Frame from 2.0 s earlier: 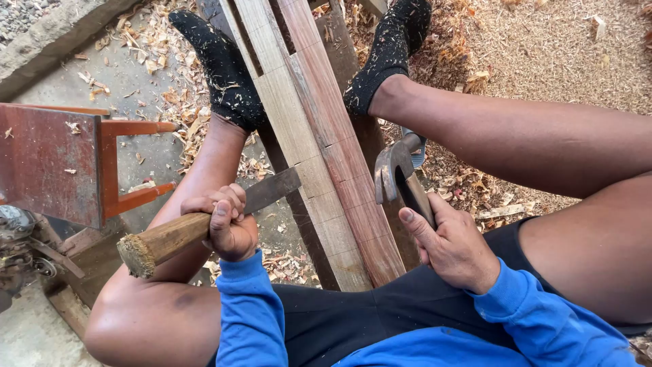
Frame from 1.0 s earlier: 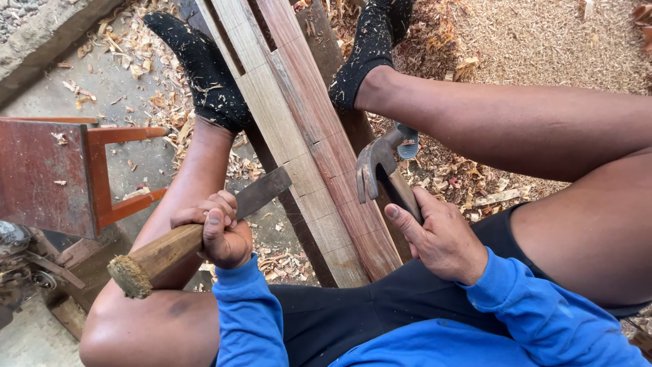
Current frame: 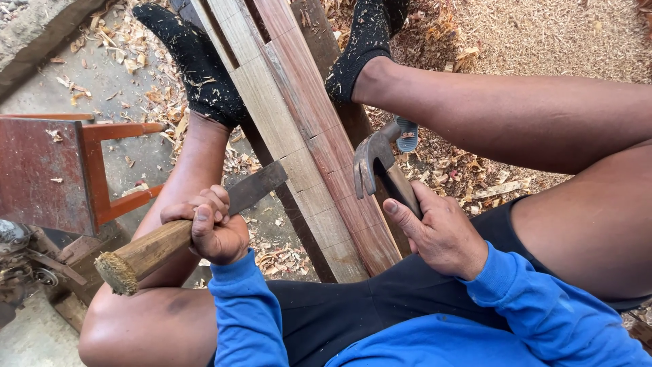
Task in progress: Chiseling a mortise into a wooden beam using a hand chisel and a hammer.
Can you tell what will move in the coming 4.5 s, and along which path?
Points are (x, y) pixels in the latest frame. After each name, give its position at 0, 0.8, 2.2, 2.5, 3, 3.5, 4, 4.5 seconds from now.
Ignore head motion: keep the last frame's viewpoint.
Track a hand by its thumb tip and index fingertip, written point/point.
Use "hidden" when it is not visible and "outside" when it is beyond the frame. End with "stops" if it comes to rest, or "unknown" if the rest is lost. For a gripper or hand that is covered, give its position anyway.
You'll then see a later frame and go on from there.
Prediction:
claw hammer: (389, 175) (391, 176) (386, 178) (385, 177) (378, 182) (205, 209) (236, 185) (443, 166)
wide chisel with thick mushroomed wooden handle: (196, 224) (196, 221) (201, 217) (197, 216) (203, 218) (211, 182) (187, 183) (158, 207)
left hand: (205, 206)/(192, 214) (204, 202)/(193, 210) (211, 197)/(198, 203) (205, 194)/(193, 203) (218, 195)/(205, 203) (215, 194)/(205, 200) (221, 195)/(213, 197) (179, 195)/(159, 182)
right hand: (388, 204)/(394, 206) (390, 204)/(398, 209) (385, 205)/(392, 205) (384, 204)/(390, 201) (378, 210)/(389, 207) (241, 239)/(259, 202) (258, 230)/(280, 189) (436, 178)/(428, 192)

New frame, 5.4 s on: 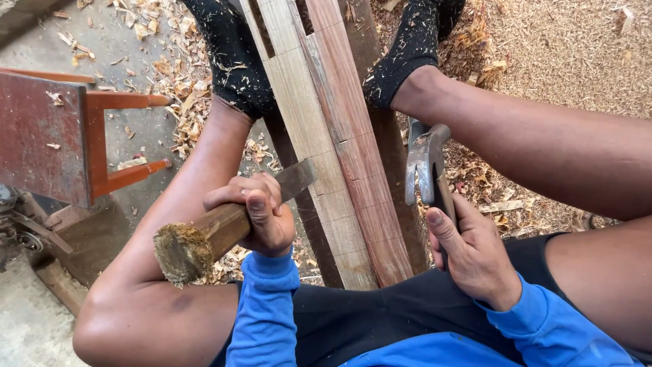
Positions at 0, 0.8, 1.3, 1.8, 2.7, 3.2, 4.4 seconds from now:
claw hammer: (434, 183) (430, 185) (417, 195) (414, 234) (352, 214) (465, 202) (436, 197)
wide chisel with thick mushroomed wooden handle: (242, 214) (263, 205) (277, 214) (278, 198) (238, 218) (203, 236) (274, 238)
left hand: (256, 197)/(242, 194) (293, 171)/(271, 178) (309, 178)/(288, 180) (232, 81)/(267, 56) (182, 53)/(201, 37) (223, 206)/(218, 205) (308, 210)/(295, 215)
right hand: (432, 212)/(428, 223) (428, 210)/(425, 221) (412, 221)/(414, 225) (408, 290)/(424, 260) (370, 254)/(395, 218) (455, 225)/(448, 227) (426, 224)/(432, 233)

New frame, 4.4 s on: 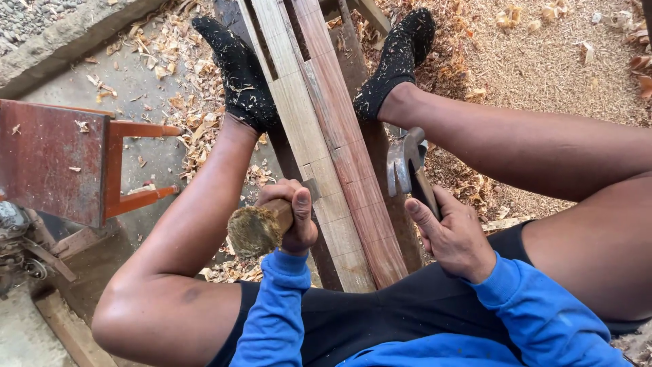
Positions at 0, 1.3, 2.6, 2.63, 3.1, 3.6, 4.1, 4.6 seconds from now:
claw hammer: (418, 181) (320, 264) (472, 177) (474, 183) (472, 166) (435, 184) (427, 181) (419, 185)
wide chisel with thick mushroomed wooden handle: (277, 214) hidden (116, 219) (80, 224) (310, 157) (283, 207) (288, 200) (294, 194)
left hand: (307, 189)/(295, 195) (210, 23)/outside (292, 65)/(223, 11) (294, 66)/(225, 12) (372, 148)/(339, 125) (291, 104)/(263, 66) (293, 66)/(214, 20) (254, 51)/(265, 22)
right hand: (410, 203)/(417, 216) (349, 310)/(346, 247) (451, 236)/(439, 232) (453, 227)/(440, 224) (469, 188)/(445, 197) (429, 199)/(426, 213) (420, 194)/(420, 207) (414, 197)/(414, 212)

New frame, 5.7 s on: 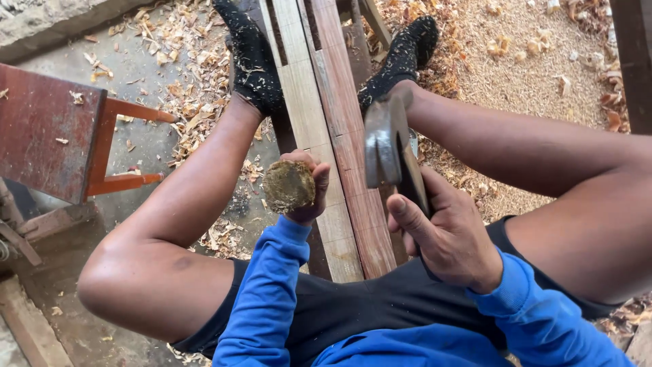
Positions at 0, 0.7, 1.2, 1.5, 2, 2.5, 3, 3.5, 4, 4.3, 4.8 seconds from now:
claw hammer: (405, 173) (314, 200) (322, 201) (317, 193) (483, 162) (465, 163) (458, 192) (441, 212) (443, 204) stops
wide chisel with thick mushroomed wooden handle: (293, 185) (287, 154) (292, 156) (280, 147) (256, 128) (254, 129) (238, 124) (272, 120) (262, 134) (276, 139) (298, 134)
left hand: (228, 17)/(290, 13) (323, 148)/(304, 153) (327, 155)/(309, 155) (334, 153)/(322, 145) (282, 144)/(264, 110) (285, 145)/(248, 106) (264, 117)/(245, 95) (307, 125)/(297, 119) (299, 136)/(281, 119) (309, 136)/(295, 120) (326, 138)/(313, 115)
right hand: (394, 200)/(390, 194) (334, 257)/(366, 200) (340, 256)/(365, 198) (334, 249)/(348, 178) (472, 178)/(475, 187) (461, 172)/(457, 182) (457, 201)/(447, 211) (439, 216)/(433, 228) (441, 208)/(434, 221) stops

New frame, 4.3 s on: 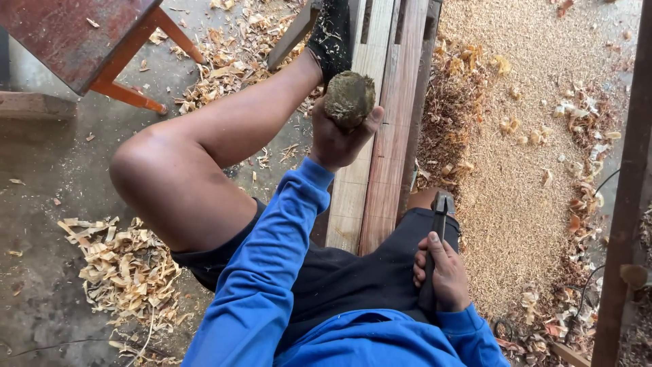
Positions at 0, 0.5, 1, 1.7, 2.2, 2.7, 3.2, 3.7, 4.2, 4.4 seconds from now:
claw hammer: (437, 232) (435, 231) (435, 230) (444, 201) (454, 187) (477, 159) (478, 130) (444, 127) (455, 143) (447, 174)
wide chisel with thick mushroomed wooden handle: (348, 105) (370, 110) (370, 106) (380, 112) (370, 108) (379, 111) (378, 106) (382, 106) (376, 103) (383, 179)
left hand: (380, 115)/(372, 98) (394, 123)/(390, 100) (395, 120)/(390, 99) (396, 126)/(392, 102) (395, 117)/(390, 99) (398, 126)/(394, 102) (407, 124)/(400, 97) (400, 128)/(392, 104) (395, 125)/(389, 97) (412, 170)/(417, 151)
right hand: (435, 236)/(421, 247) (433, 232)/(420, 244) (433, 232)/(420, 243) (441, 208)/(427, 217) (449, 203)/(434, 207) (463, 188)/(453, 180) (438, 171)/(463, 160) (423, 172)/(457, 154) (435, 171)/(459, 159) (433, 207)/(449, 200)

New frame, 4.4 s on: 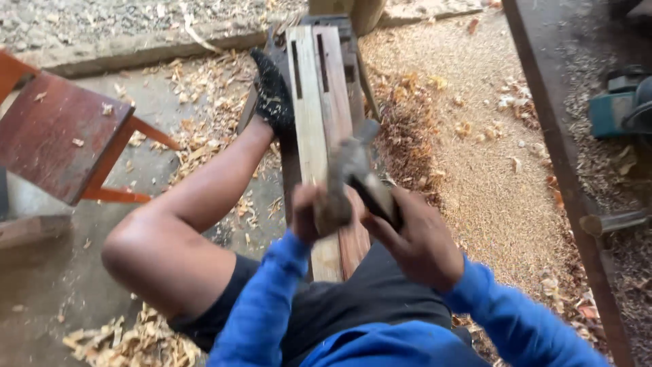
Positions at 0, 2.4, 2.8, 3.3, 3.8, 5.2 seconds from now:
claw hammer: (369, 189) (615, 280) (475, 269) (419, 242) (395, 256) (311, 112)
narrow chisel with dark wooden handle: (630, 220) outside (398, 250) (288, 154) (289, 160) (300, 159)
left hand: (352, 195)/(350, 178) (358, 231)/(357, 211) (405, 256)/(433, 239) (305, 136)/(298, 133) (304, 140)/(298, 138) (314, 143)/(308, 137)
right hand: (365, 218)/(381, 209) (592, 257)/(585, 267) (442, 279)/(453, 277) (404, 251)/(401, 250) (379, 269)/(384, 271) (321, 126)/(341, 127)

